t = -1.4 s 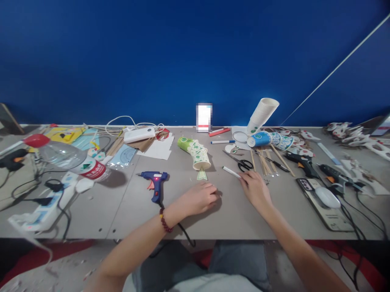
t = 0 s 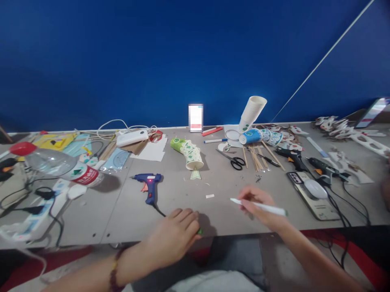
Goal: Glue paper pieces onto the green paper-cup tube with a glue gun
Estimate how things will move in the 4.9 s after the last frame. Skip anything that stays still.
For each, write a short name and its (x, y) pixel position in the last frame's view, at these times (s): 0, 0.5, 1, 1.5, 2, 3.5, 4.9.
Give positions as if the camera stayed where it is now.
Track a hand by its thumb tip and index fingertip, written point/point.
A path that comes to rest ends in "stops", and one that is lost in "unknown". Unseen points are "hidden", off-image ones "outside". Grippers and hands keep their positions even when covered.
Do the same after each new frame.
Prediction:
white marker pen with green end: (259, 207) (226, 192) (224, 189) (222, 190) (223, 190) (227, 189) (229, 187)
left hand: (196, 231)/(196, 229) (210, 218)/(208, 210) stops
right hand: (240, 199)/(242, 203) (211, 187)/(213, 191) (210, 185)/(218, 193) (210, 187)/(219, 195) (211, 186)/(219, 194) (215, 185)/(223, 193) (219, 183)/(226, 191)

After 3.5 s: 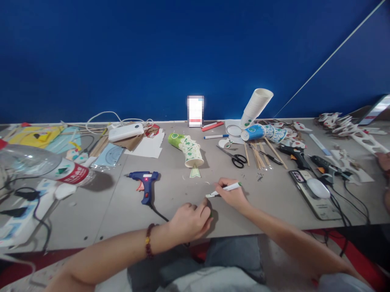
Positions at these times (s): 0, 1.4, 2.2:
left hand: (209, 218)/(206, 212) (208, 218)/(206, 212) (206, 207)/(204, 206)

